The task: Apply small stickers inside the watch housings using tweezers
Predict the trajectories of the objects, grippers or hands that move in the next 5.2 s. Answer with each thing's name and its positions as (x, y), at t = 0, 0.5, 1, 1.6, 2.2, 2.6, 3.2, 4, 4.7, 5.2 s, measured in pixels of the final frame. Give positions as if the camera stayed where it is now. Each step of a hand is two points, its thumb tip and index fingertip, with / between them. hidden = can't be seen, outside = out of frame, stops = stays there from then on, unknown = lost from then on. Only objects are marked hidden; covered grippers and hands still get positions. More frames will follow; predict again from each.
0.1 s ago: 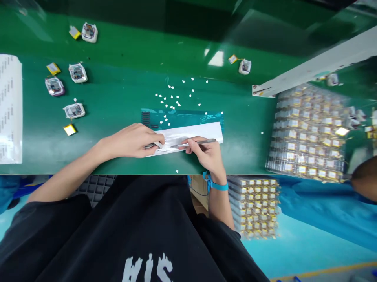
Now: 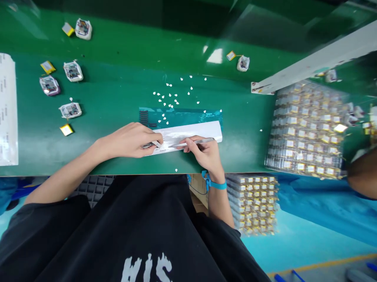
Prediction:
metal tweezers: (192, 143) (191, 143) (208, 129) (192, 125) (191, 126) (192, 127) (177, 126) (172, 118) (161, 137) (160, 137)
white watch housing with yellow battery: (154, 144) (154, 145) (158, 131) (161, 129) (160, 129) (137, 115) (146, 128) (132, 85) (131, 97) (131, 97)
left hand: (154, 145)/(160, 145) (154, 145)/(160, 146) (162, 131)/(171, 126) (165, 137)/(172, 121) (163, 133)/(171, 121) (139, 114)/(145, 111) (145, 132)/(154, 128) (138, 87)/(136, 91) (137, 98)/(126, 102) (137, 97)/(123, 105)
right hand: (186, 139)/(179, 143) (184, 140)/(177, 144) (206, 122)/(192, 127) (184, 118)/(173, 125) (181, 120)/(170, 126) (181, 124)/(170, 122) (164, 126)/(158, 126) (167, 119)/(154, 107) (152, 130)/(141, 121) (151, 133)/(137, 127)

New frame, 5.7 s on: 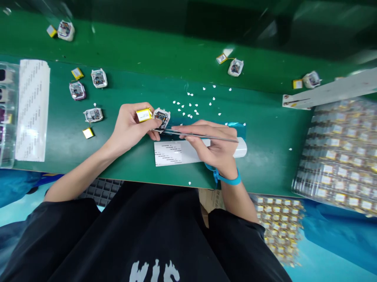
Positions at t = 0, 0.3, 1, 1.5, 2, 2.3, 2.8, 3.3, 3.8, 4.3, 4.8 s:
metal tweezers: (199, 136) (197, 135) (193, 149) (194, 149) (197, 144) (201, 138) (213, 137) (203, 135) (203, 137) (207, 136) (203, 135)
white watch housing with yellow battery: (161, 119) (163, 122) (161, 121) (162, 120) (165, 117) (165, 115) (158, 111) (165, 119) stops
left hand: (165, 122)/(154, 124) (167, 125)/(158, 128) (171, 120)/(153, 126) (170, 122)/(156, 125) (171, 120)/(166, 116) (169, 119)/(165, 117) (165, 112)/(159, 111) (171, 121)/(164, 119) (176, 121)/(165, 121) (174, 118)/(165, 117) (171, 118)/(161, 121)
right hand: (183, 136)/(174, 131) (181, 135)/(172, 132) (178, 146)/(168, 139) (180, 145)/(166, 140) (181, 141)/(175, 135) (187, 135)/(179, 131) (203, 133)/(193, 131) (190, 134)/(183, 130) (189, 135)/(180, 133) (198, 134)/(187, 129) (191, 133)/(180, 130)

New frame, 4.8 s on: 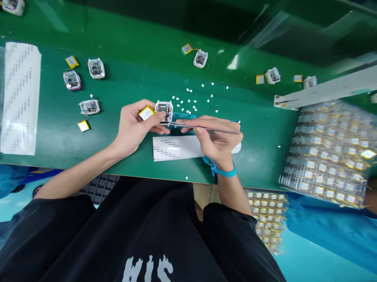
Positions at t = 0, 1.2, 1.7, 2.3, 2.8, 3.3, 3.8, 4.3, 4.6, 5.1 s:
metal tweezers: (203, 128) (194, 143) (197, 143) (203, 137) (213, 128) (211, 133) (200, 134) (202, 117) (187, 122) (182, 134)
white watch housing with yellow battery: (164, 112) (160, 115) (161, 117) (165, 115) (162, 108) (161, 107) (142, 74) (116, 30) stops
white watch housing with yellow battery: (200, 59) (200, 59) (200, 59) (200, 59) (200, 59) (200, 59) (200, 59) (177, 80) (183, 117) (175, 119)
left hand: (172, 112)/(161, 114) (165, 116)/(152, 118) (167, 116)/(154, 120) (169, 116)/(168, 107) (171, 112)/(163, 101) (167, 114)/(160, 96) (155, 43)/(152, 31) (170, 72)/(165, 72) (178, 114)/(176, 107) (171, 116)/(178, 112)
right hand: (192, 127)/(181, 123) (183, 140)/(175, 134) (186, 140)/(180, 136) (188, 136)/(180, 129) (202, 125)/(195, 119) (196, 126)/(197, 117) (190, 129)/(183, 120) (205, 118)/(188, 113) (183, 119)/(175, 112) (187, 123)/(170, 118)

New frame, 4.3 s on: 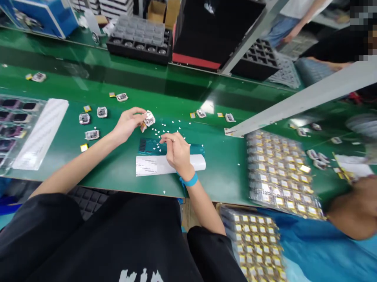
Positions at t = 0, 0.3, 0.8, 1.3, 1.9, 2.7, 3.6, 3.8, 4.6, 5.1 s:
metal tweezers: (167, 139) (161, 143) (158, 152) (163, 150) (166, 150) (165, 153) (159, 158) (157, 156) (168, 140) (174, 154)
white watch housing with yellow battery: (149, 118) (151, 137) (148, 139) (145, 138) (147, 143) (147, 142) (146, 144) (146, 141) (148, 143) (142, 163)
left hand: (150, 114)/(147, 114) (153, 137)/(153, 133) (148, 139)/(154, 136) (151, 141)/(147, 138) (153, 147)/(157, 143) (154, 145)/(156, 144) (152, 149)/(148, 144) (151, 146)/(145, 142) (154, 146)/(152, 143) (144, 170)/(149, 167)
right hand: (168, 139)/(159, 137) (158, 141)/(153, 137) (161, 144)/(150, 141) (157, 144)/(155, 142) (162, 143)/(154, 139) (163, 143)/(154, 138) (162, 149)/(150, 143) (163, 148)/(149, 139) (156, 136)/(153, 145) (172, 146)/(166, 157)

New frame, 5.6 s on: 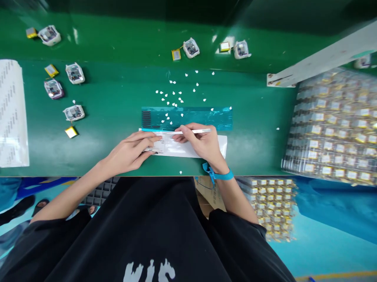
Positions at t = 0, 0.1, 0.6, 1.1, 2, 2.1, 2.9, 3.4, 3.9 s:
metal tweezers: (187, 132) (187, 131) (188, 132) (208, 117) (192, 106) (192, 106) (180, 121) (178, 131) (190, 123)
white watch housing with yellow battery: (150, 149) (149, 148) (151, 151) (147, 137) (157, 125) (156, 125) (143, 131) (151, 136) (132, 86)
left hand: (152, 150)/(154, 148) (152, 149)/(155, 147) (154, 153)/(159, 147) (152, 136)/(152, 131) (163, 136)/(168, 115) (162, 137)/(167, 115) (144, 131)/(150, 132) (150, 134)/(156, 134) (134, 88)/(135, 90)
right hand: (179, 126)/(175, 132) (178, 125)/(174, 132) (177, 127)/(174, 133) (198, 109)/(186, 115) (177, 101)/(169, 113) (177, 100)/(170, 113) (165, 125)/(161, 128) (166, 128)/(159, 127) (181, 115)/(173, 107)

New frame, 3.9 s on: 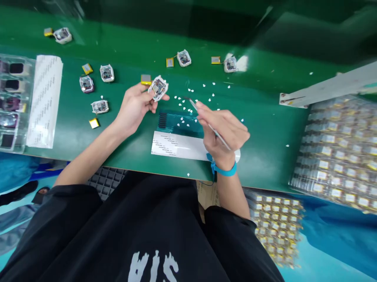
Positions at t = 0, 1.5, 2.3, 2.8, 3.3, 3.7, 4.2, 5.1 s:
metal tweezers: (210, 125) (183, 142) (189, 134) (200, 128) (195, 135) (197, 134) (195, 133) (183, 136)
white watch housing with yellow battery: (158, 88) (163, 107) (165, 104) (169, 108) (167, 109) (167, 105) (123, 47) (113, 41)
white watch housing with yellow battery: (184, 58) (184, 58) (184, 58) (184, 58) (184, 58) (184, 58) (184, 58) (181, 118)
left hand: (159, 90)/(160, 92) (165, 109)/(156, 113) (168, 107)/(166, 101) (172, 110)/(168, 103) (170, 111)/(167, 104) (172, 112)/(167, 102) (127, 52)/(123, 44) (180, 124)/(186, 117)
right hand: (201, 119)/(198, 109) (176, 135)/(163, 131) (177, 130)/(170, 120) (184, 124)/(175, 120) (181, 131)/(172, 125) (182, 129)/(174, 122) (185, 126)/(178, 117) (184, 121)/(175, 118)

